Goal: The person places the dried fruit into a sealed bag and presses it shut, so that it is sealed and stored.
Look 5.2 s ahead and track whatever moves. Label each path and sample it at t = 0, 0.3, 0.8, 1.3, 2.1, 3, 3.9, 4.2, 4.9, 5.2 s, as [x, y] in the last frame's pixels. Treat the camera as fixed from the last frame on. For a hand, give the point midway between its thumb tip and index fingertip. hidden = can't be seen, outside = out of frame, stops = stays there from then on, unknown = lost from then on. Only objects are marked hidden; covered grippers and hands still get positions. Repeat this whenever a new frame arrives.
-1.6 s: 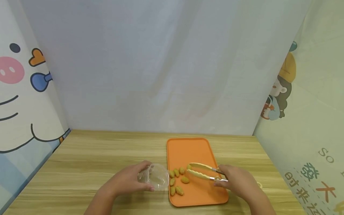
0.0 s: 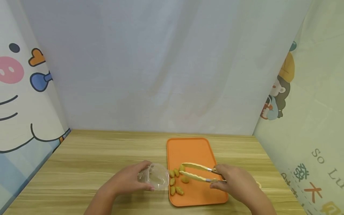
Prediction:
yellow-tipped metal tongs: [204, 174] [204, 176] [198, 179] [198, 177] [209, 177] [207, 181] [207, 181] [207, 181] [207, 178] [206, 177]
yellow-green dried fruit: [182, 168] [180, 170] [175, 175] [218, 198] stops
yellow-green dried fruit: [185, 180] [185, 180] [185, 180] [185, 180] [185, 180] [185, 180] [187, 178] [187, 177] [186, 173] [185, 172]
right hand: [208, 179] [207, 180] [202, 182] [203, 181] [211, 181] [210, 185] [211, 186] [210, 186] [209, 183] [209, 180]

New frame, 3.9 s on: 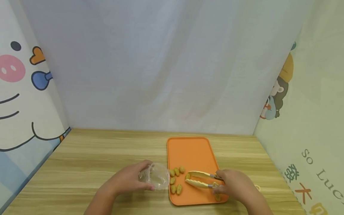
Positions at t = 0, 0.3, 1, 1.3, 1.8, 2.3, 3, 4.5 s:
yellow-tipped metal tongs: [208, 180] [208, 180] [207, 177] [207, 176] [205, 175] [205, 174] [203, 173] [193, 179]
yellow-green dried fruit: [188, 177] [188, 176] [187, 172] [186, 171] [184, 169] [184, 168] [181, 168] [169, 176]
right hand: [211, 186] [211, 185] [210, 182] [209, 180] [209, 179] [210, 179] [207, 177] [196, 179]

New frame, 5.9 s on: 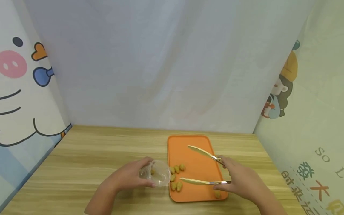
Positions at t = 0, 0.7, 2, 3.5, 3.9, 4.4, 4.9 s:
yellow-tipped metal tongs: [211, 169] [239, 189] [243, 194] [254, 197] [251, 195] [248, 194] [242, 191]
clear plastic container: [156, 173] [155, 174] [156, 175] [166, 186] stops
yellow-green dried fruit: [218, 195] [218, 195] [218, 195] [229, 199] [226, 196] [222, 193] [216, 191]
yellow-green dried fruit: [153, 171] [152, 172] [153, 172] [162, 184] stops
left hand: [155, 168] [155, 170] [155, 171] [164, 181] stops
right hand: [210, 170] [238, 187] [246, 195] [256, 196] [253, 194] [250, 192] [243, 191]

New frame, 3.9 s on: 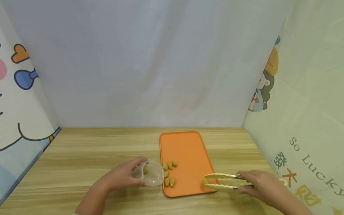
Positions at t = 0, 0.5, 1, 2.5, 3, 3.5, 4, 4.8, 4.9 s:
yellow-tipped metal tongs: [230, 181] [227, 180] [221, 177] [196, 167] [188, 165] [181, 163] [177, 162] [173, 163] [172, 163]
clear plastic container: [149, 173] [149, 173] [149, 173] [142, 163] stops
yellow-green dried fruit: [205, 181] [201, 178] [196, 176] [171, 164] [163, 163] [157, 162] [151, 162] [147, 163] [147, 164]
yellow-green dried fruit: [146, 171] [146, 171] [146, 170] [139, 161] stops
left hand: [148, 168] [148, 168] [148, 168] [141, 158] stops
right hand: [232, 179] [228, 178] [223, 177] [198, 166] [190, 164] [184, 163] [179, 162] [176, 162] [175, 162]

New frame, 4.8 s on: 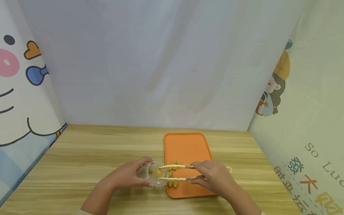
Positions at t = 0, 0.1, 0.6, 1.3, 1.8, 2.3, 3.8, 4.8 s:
yellow-tipped metal tongs: [185, 173] [184, 173] [187, 172] [198, 170] [201, 174] [201, 180] [199, 182] [202, 178]
yellow-green dried fruit: [176, 184] [176, 184] [176, 184] [176, 184] [176, 184] [176, 184] [176, 181] [178, 176]
right hand: [188, 171] [187, 172] [190, 171] [200, 170] [203, 174] [202, 178] [201, 180] [204, 177]

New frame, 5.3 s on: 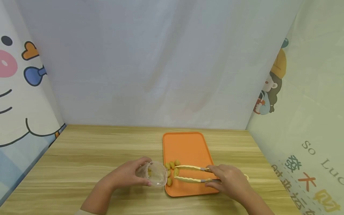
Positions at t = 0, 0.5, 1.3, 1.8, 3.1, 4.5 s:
yellow-tipped metal tongs: [200, 174] [199, 174] [195, 173] [193, 173] [185, 173] [187, 167]
yellow-green dried fruit: [176, 173] [175, 172] [171, 170] [169, 171] [161, 172] [157, 178]
right hand: [202, 175] [201, 174] [198, 173] [196, 173] [188, 172] [190, 167]

